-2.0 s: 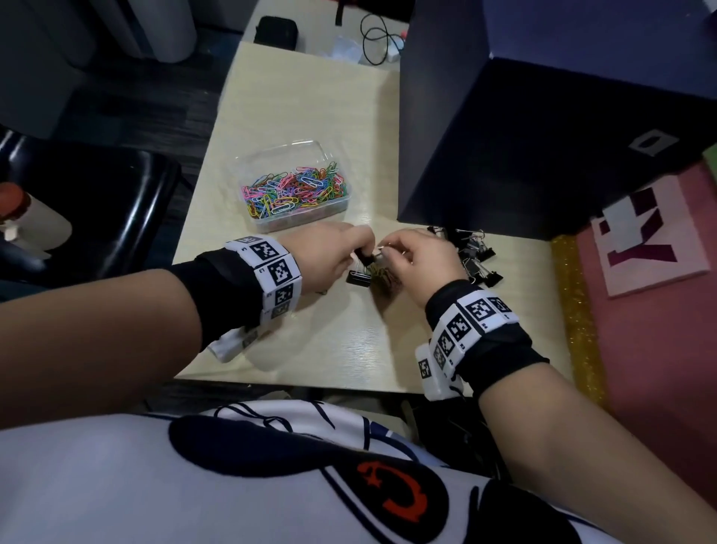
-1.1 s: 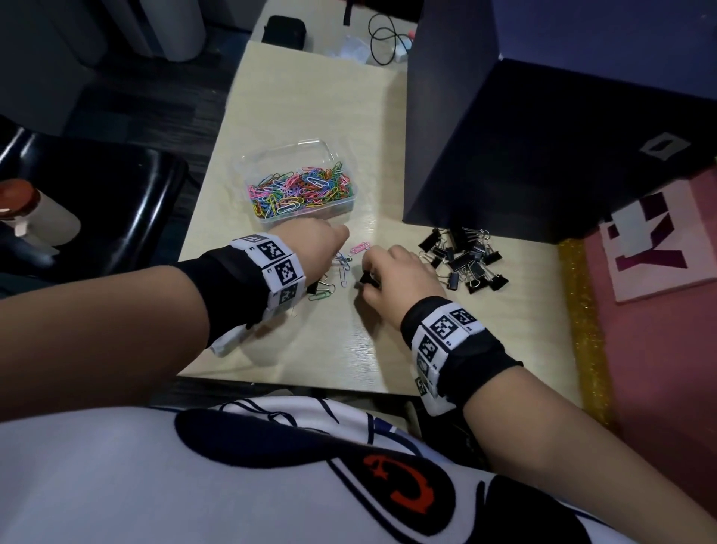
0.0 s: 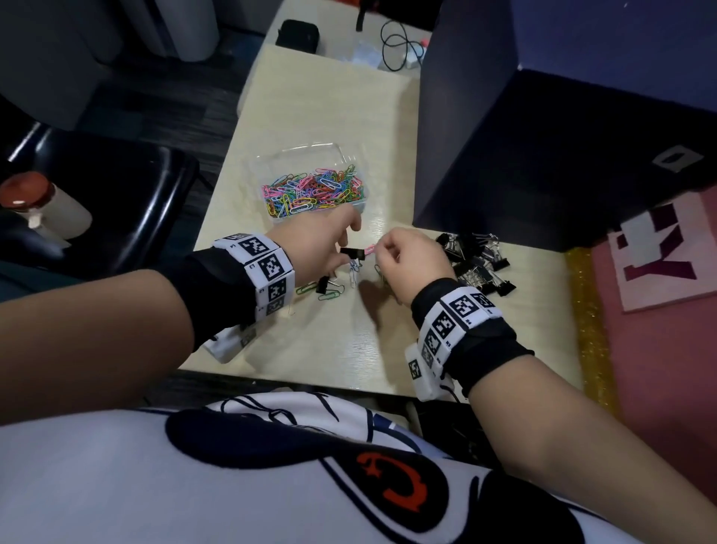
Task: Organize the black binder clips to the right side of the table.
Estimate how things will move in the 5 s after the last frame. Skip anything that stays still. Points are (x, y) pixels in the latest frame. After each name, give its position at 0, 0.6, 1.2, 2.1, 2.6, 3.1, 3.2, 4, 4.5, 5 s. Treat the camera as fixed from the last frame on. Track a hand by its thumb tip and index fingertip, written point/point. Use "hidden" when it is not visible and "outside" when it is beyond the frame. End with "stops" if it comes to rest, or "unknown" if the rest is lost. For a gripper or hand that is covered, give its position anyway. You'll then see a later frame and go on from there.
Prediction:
transparent plastic box: (310, 186) (310, 186) (310, 186) (310, 186) (310, 186) (310, 186) (310, 186) (310, 189) (318, 200) (318, 200)
black binder clip: (353, 254) (362, 270) (434, 231) hidden hidden hidden hidden hidden hidden hidden
black binder clip: (323, 285) (326, 288) (336, 263) (389, 259) hidden hidden hidden hidden hidden hidden
bunch of colored paper clips: (395, 279) (395, 279) (395, 279) (394, 281) (394, 282) (347, 292) (347, 292) (334, 287) (355, 281) (358, 204)
left hand: (345, 255)/(351, 230) (328, 294)/(330, 277) (341, 275)/(343, 260) (327, 254)/(321, 251) (354, 255)/(373, 233) (299, 289)/(305, 260) (293, 293)/(296, 267) (302, 239)/(311, 218) (311, 276)/(312, 260) (320, 268)/(322, 264)
right hand: (380, 245)/(377, 252) (364, 271)/(364, 254) (424, 236)/(435, 219) (387, 253)/(383, 252) (421, 281)/(422, 259) (397, 262)/(384, 241) (391, 270)/(377, 251) (350, 292)/(335, 280) (353, 265)/(351, 256) (354, 206)/(347, 192)

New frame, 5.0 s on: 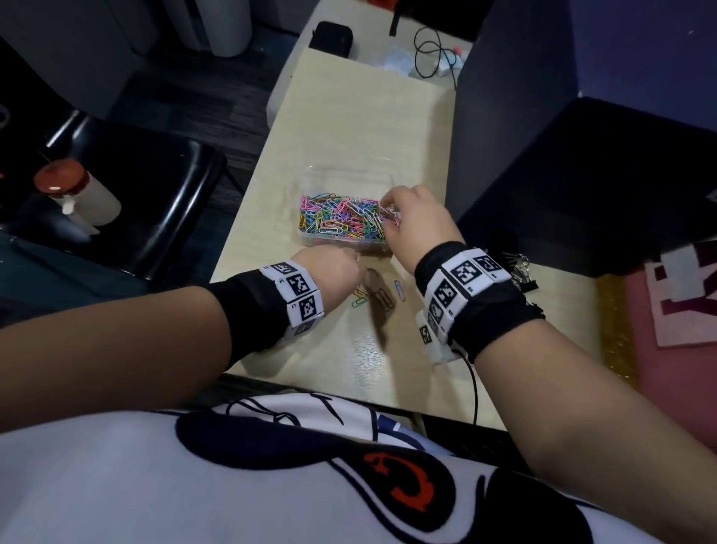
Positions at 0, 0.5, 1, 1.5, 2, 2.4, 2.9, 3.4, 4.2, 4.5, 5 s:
transparent plastic box: (348, 209) (348, 209) (348, 209) (348, 209) (348, 209) (348, 209) (348, 209) (348, 209) (369, 229) (367, 232) (371, 237)
left hand: (346, 277)/(348, 272) (348, 257)/(346, 250) (352, 264)/(354, 250) (346, 280)/(341, 277) (346, 277)/(342, 272) (345, 197)/(341, 192) (363, 290)/(354, 282) (351, 255)/(347, 252) (323, 215)/(316, 208) (369, 285)/(371, 249) (349, 271)/(335, 244)
right hand: (386, 218)/(380, 203) (374, 293)/(370, 274) (395, 242)/(382, 235) (387, 289)/(386, 279) (388, 291)/(394, 280) (402, 208)/(399, 197) (398, 290)/(396, 294) (388, 236)/(388, 238) (369, 274)/(376, 282) (421, 243)/(420, 228) (423, 254)/(426, 235)

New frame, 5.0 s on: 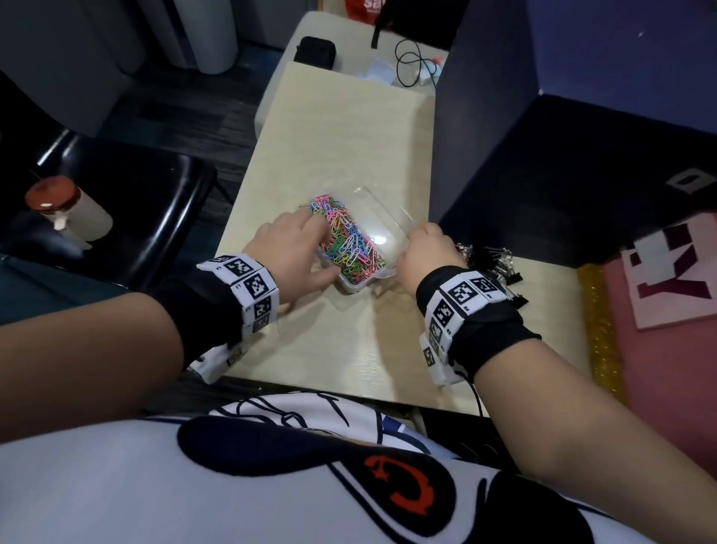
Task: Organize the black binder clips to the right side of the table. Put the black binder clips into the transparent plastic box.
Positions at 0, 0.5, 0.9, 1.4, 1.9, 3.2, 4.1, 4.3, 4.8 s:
transparent plastic box: (358, 237) (355, 236) (358, 238) (355, 236) (345, 240) (335, 205) stops
bunch of black binder clips: (492, 267) (492, 267) (492, 267) (492, 267) (492, 267) (403, 282) (375, 282) stops
black binder clip: hidden hidden hidden hidden hidden hidden (408, 244) (378, 212) (373, 216)
left hand: (339, 270)/(324, 244) (337, 276)/(321, 281) (342, 239)/(337, 240) (317, 244)/(328, 241) (340, 237)/(346, 217) (373, 311)/(384, 275) (359, 242)/(363, 229) (331, 215)/(333, 198) (317, 287)/(337, 264)
right hand: (409, 251)/(412, 233) (409, 253)/(410, 238) (409, 251)/(408, 240) (404, 250)/(409, 236) (375, 264)/(381, 258) (391, 301)/(435, 256) (405, 246)/(405, 238) (370, 217)/(369, 196) (422, 287)/(440, 263)

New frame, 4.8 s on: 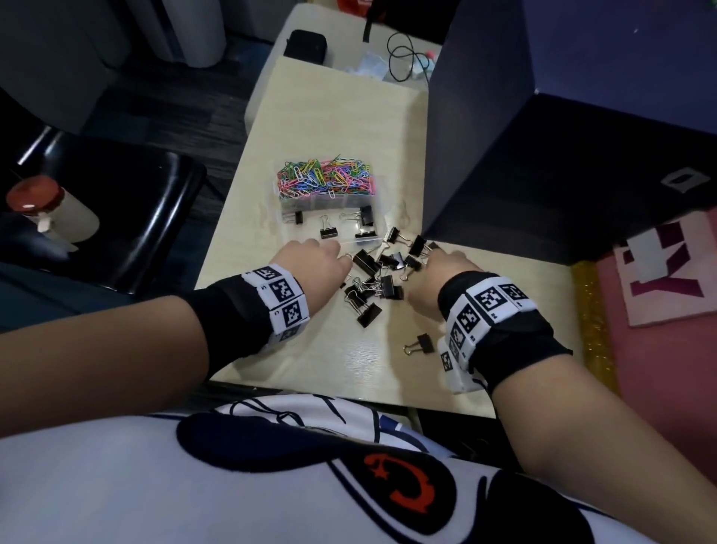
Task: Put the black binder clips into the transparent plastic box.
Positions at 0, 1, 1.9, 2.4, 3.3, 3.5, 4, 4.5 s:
bunch of black binder clips: (374, 282) (374, 282) (374, 282) (362, 302) (372, 307) (378, 308) (371, 303) (345, 225)
left hand: (311, 289)/(331, 266) (322, 217)/(315, 200) (337, 234)/(347, 212) (331, 291)/(347, 282) (353, 262)/(363, 243) (346, 325)/(370, 300) (335, 299)/(346, 293) (315, 239)/(334, 224)
right hand: (417, 287)/(435, 263) (379, 238)/(382, 230) (375, 223)/(376, 209) (376, 290)/(351, 260) (401, 272)/(407, 248) (390, 302)/(393, 275) (389, 296)/(395, 287) (358, 216)/(363, 196)

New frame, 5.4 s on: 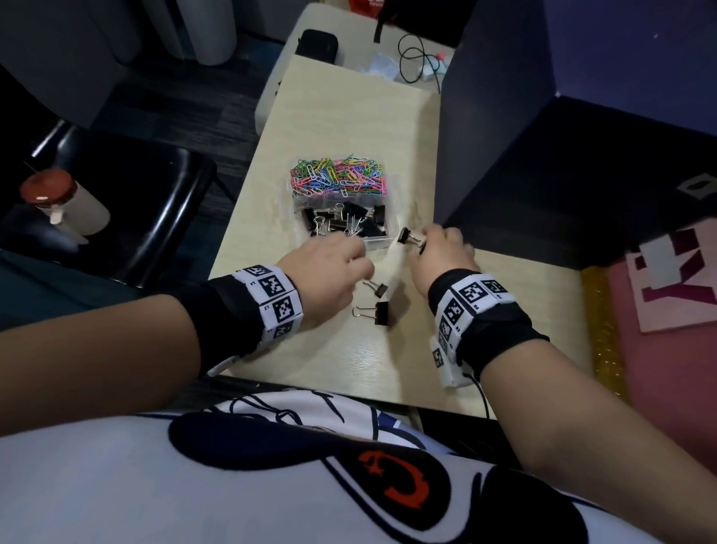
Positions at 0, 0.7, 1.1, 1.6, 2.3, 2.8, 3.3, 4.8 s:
transparent plastic box: (339, 203) (339, 203) (339, 203) (339, 203) (339, 206) (360, 252) (356, 254) (365, 264)
bunch of black binder clips: (345, 220) (345, 220) (345, 220) (345, 220) (364, 221) (372, 280) (368, 281) (386, 291)
black binder clip: (404, 236) (396, 269) (397, 269) (391, 278) hidden hidden hidden hidden
left hand: (343, 287)/(358, 275) (364, 301)/(370, 293) (343, 223)/(352, 202) (345, 297)/(362, 289) (335, 237)/(332, 228) (358, 260)/(366, 242) (358, 264)/(366, 227) (355, 234)/(357, 197)
right hand: (422, 251)/(425, 231) (413, 276)/(408, 270) (391, 208)/(392, 189) (400, 282)/(392, 272) (422, 282)/(412, 276) (394, 239)/(395, 229) (396, 261)/(386, 244) (439, 261)/(430, 251)

